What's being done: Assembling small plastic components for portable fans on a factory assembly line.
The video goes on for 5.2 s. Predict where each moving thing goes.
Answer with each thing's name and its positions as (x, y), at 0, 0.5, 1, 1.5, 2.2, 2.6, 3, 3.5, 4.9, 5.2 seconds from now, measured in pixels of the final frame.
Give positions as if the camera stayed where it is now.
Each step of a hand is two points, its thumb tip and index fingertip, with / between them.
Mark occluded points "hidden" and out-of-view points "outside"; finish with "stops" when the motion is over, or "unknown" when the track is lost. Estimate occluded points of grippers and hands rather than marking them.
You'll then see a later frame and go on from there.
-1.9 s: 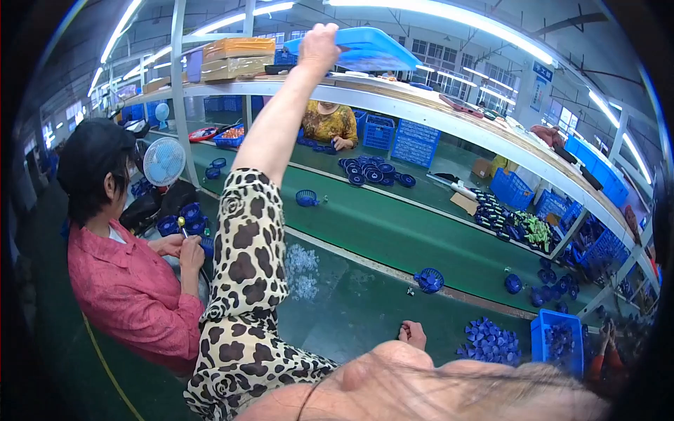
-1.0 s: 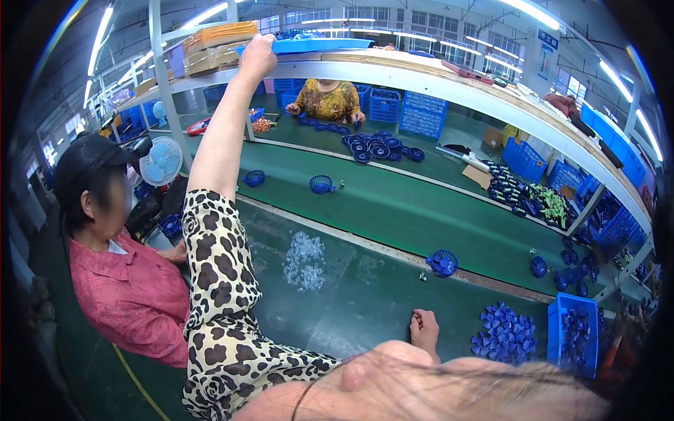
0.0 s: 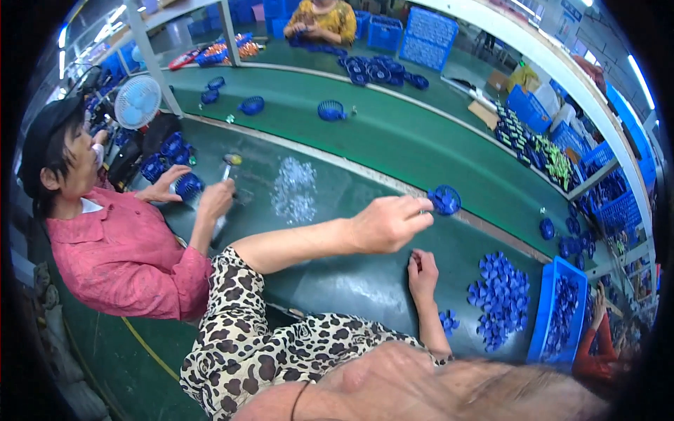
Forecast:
blue fan housing: (331, 111) (351, 116) (405, 142) (424, 233) (389, 249) (383, 245) (392, 257) (389, 260) (488, 177) (488, 177)
blue fan housing: (444, 200) (444, 200) (471, 187) (530, 208) stops
blue fan housing: hidden hidden hidden hidden (257, 98) (257, 98) (257, 98) (257, 98) hidden (435, 199)
blue fan housing: (252, 105) (252, 105) (252, 105) (252, 105) (252, 105) (252, 105) (252, 105) (252, 105) (332, 106) (423, 214)
blue fan blade: (448, 322) (448, 322) (448, 322) (447, 316) (420, 281) (426, 268) (396, 258) (395, 264) hidden hidden
left hand: (413, 227)/(427, 219) (353, 127)/(355, 121) (402, 149)/(401, 147) (410, 232)/(411, 219) (392, 244)/(391, 243) (387, 244)/(386, 238) (393, 255)/(393, 255) (391, 257)/(387, 250) (325, 95)/(326, 90) (422, 197)/(429, 193)
right hand: (414, 260)/(415, 253) (416, 254)/(417, 246) (459, 207)/(462, 198) (451, 311)/(461, 297) (424, 288)/(431, 272) (420, 277)/(430, 266) (388, 269)/(397, 253) (391, 266)/(395, 259) (432, 255)/(434, 248) (436, 254)/(439, 248)

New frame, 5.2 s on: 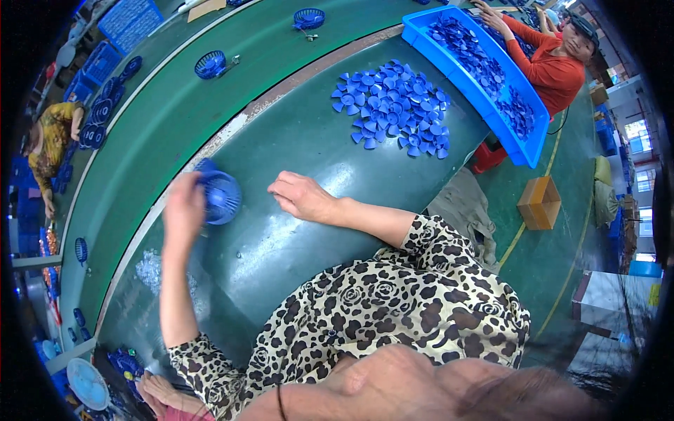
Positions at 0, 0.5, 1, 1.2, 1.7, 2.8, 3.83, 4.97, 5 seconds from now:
blue fan housing: (204, 174) (224, 188) (241, 200) stops
blue fan housing: (218, 198) (254, 227) (291, 255) stops
blue fan blade: hidden hidden hidden hidden (338, 141) (287, 162) (302, 189) (317, 196) (319, 195)
left hand: (196, 188)/(196, 174) (299, 320)/(253, 246) outside outside (285, 219)/(276, 208) (287, 166)/(280, 159) (290, 198)/(296, 183) (308, 201)/(313, 187) (310, 200)/(316, 185)
right hand: (280, 199)/(274, 192) (343, 116)/(343, 110) (336, 117)/(337, 114) (350, 100)/(353, 101) (353, 91)/(352, 95) (376, 156)/(379, 163) (319, 195)/(317, 186) (323, 204)/(327, 197) (324, 204)/(328, 197)

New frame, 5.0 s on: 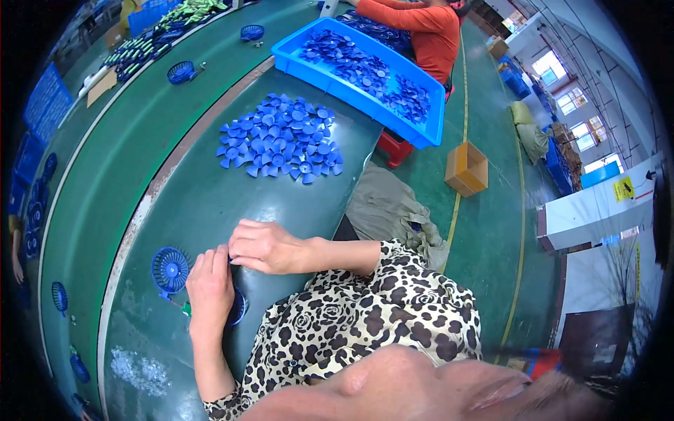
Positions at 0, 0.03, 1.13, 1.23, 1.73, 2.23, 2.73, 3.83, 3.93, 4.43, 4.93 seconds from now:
blue fan housing: (171, 269) (171, 269) (171, 269) (171, 269) (171, 269) (205, 256) (177, 229) (219, 229) (230, 220) (192, 203) (155, 118)
blue fan housing: (80, 367) (80, 367) (80, 367) (80, 367) (80, 367) (80, 367) (80, 367) (80, 367) (80, 367) (80, 367) (73, 298)
blue fan blade: (229, 258) (229, 257) (222, 267) (218, 258) (225, 251) (272, 213) (264, 205) (219, 225) (230, 217) (191, 205) (155, 119)
left hand: (224, 264)/(223, 249) (226, 263)/(225, 246) (211, 276)/(199, 264) (204, 274)/(192, 264) (201, 286)/(192, 283) (184, 307)/(163, 306) (160, 305)/(163, 299) (184, 310)/(180, 299) (187, 313)/(177, 298) (152, 286)/(135, 279) (79, 286)/(68, 272)
right hand: (237, 263)/(238, 255) (238, 263)/(239, 255) (242, 221)/(252, 217) (250, 230)/(260, 225) (215, 266)/(203, 252) (263, 262)/(253, 254) (268, 264)/(247, 262) (199, 310)/(176, 300) (206, 296)/(184, 275) (157, 247)/(164, 242) (241, 259)/(236, 254)

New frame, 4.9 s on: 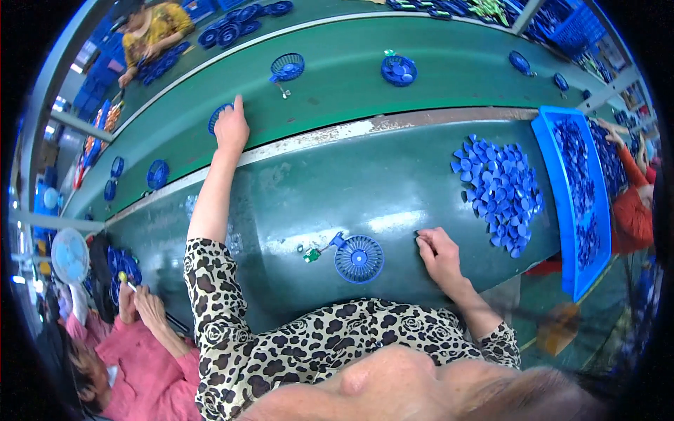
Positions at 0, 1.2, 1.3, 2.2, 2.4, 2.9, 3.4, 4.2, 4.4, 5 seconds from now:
blue fan housing: (359, 259) (359, 259) (359, 259) (359, 259) (359, 259) (359, 259) (359, 259) (359, 259) (359, 259) (344, 254)
blue fan housing: (222, 120) (256, 176) (257, 172) (254, 185) stops
blue fan housing: (286, 67) (300, 172) (303, 168) (302, 299) (293, 307) (319, 287) (357, 246) (331, 123) (356, 102) (356, 102)
blue fan blade: hidden (457, 140) (459, 139) (306, 312) (297, 321) (319, 305) (355, 250) (330, 124) (357, 104) (357, 104)
left hand: (236, 118)/(238, 99) (315, 158)/(319, 144) (316, 155)/(320, 143) (293, 371)/(307, 350) (300, 377)/(295, 360) (316, 348)/(313, 330) (346, 279)/(341, 252) (338, 264)/(330, 247) (343, 252)/(339, 243) (348, 239)/(347, 229)
right hand: (420, 241)/(422, 235) (469, 155)/(474, 145) (467, 158)/(474, 146) (323, 357)/(305, 360) (315, 367)/(296, 373) (327, 353)/(311, 354) (360, 280)/(361, 254) (380, 176)/(381, 165) (377, 221)/(375, 213) (448, 157)/(448, 149)

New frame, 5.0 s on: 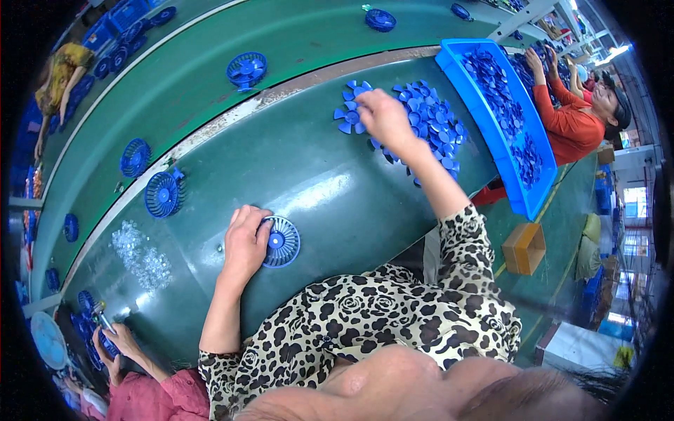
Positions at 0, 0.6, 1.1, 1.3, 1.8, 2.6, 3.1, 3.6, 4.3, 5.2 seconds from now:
blue fan housing: (275, 241) (251, 199) (271, 192) (268, 191) (277, 169) (330, 35) stops
blue fan housing: (135, 158) (135, 158) (135, 158) (135, 158) (135, 158) (174, 132) (186, 171) (237, 198) (249, 197) (301, 45)
blue fan housing: (71, 227) (71, 227) (71, 227) (71, 227) (71, 227) (71, 227) (71, 227) (71, 227) (71, 227) (112, 175)
blue fan blade: (358, 94) (336, 106) (165, 269) (151, 287) (191, 232) (185, 106) (185, 106) (185, 106) (185, 106) hidden
blue fan blade: (350, 118) (350, 118) (350, 118) (350, 118) (350, 118) (294, 182) (296, 206) (301, 202) (247, 196) (301, 44)
left hand: (271, 225)/(267, 214) (217, 209)/(231, 206) (224, 211)/(234, 203) (223, 217)/(226, 207) (220, 208)/(208, 196) (164, 126)/(171, 110) (172, 176)/(181, 172) (213, 200)/(226, 199) (234, 203)/(238, 197) (138, 171)/(125, 161)
right hand: (361, 111)/(359, 102) (353, 104)/(361, 91) (243, 227)/(232, 209) (241, 227)/(226, 204) (247, 188)/(253, 182) (291, 186)/(283, 169) (295, 214)/(286, 196) (299, 215)/(293, 196) (247, 216)/(236, 198) (273, 165)/(272, 157)

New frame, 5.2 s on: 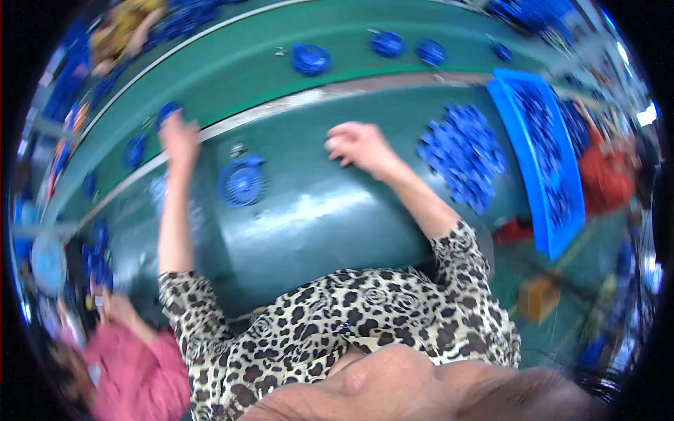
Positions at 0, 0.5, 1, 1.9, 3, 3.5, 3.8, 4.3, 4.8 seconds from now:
blue fan housing: (242, 183) (242, 183) (242, 183) (242, 183) (242, 183) (250, 184) (308, 193) (308, 200) (316, 200)
blue fan housing: (171, 116) (281, 89) (414, 209) (376, 217) (379, 239) (416, 68) stops
blue fan blade: hidden (452, 142) (444, 151) (422, 178) (375, 233) (416, 69) stops
blue fan blade: hidden hidden hidden hidden hidden hidden (456, 141) (405, 148) (386, 175)
left hand: (193, 122)/(181, 110) (266, 113)/(262, 103) (373, 172)/(374, 155) (340, 188)/(341, 179) (363, 222)/(354, 213) (305, 200)/(287, 182) (325, 201)/(316, 182) (297, 201)/(293, 195) (317, 207)/(317, 203)
right hand: (335, 144)/(334, 138) (437, 151)/(437, 146) (443, 139)/(440, 134) (408, 175)/(413, 162) (371, 227)/(375, 212) (447, 116)/(451, 101) (471, 133)/(476, 123) (411, 154)/(409, 137) (388, 184)/(390, 152)

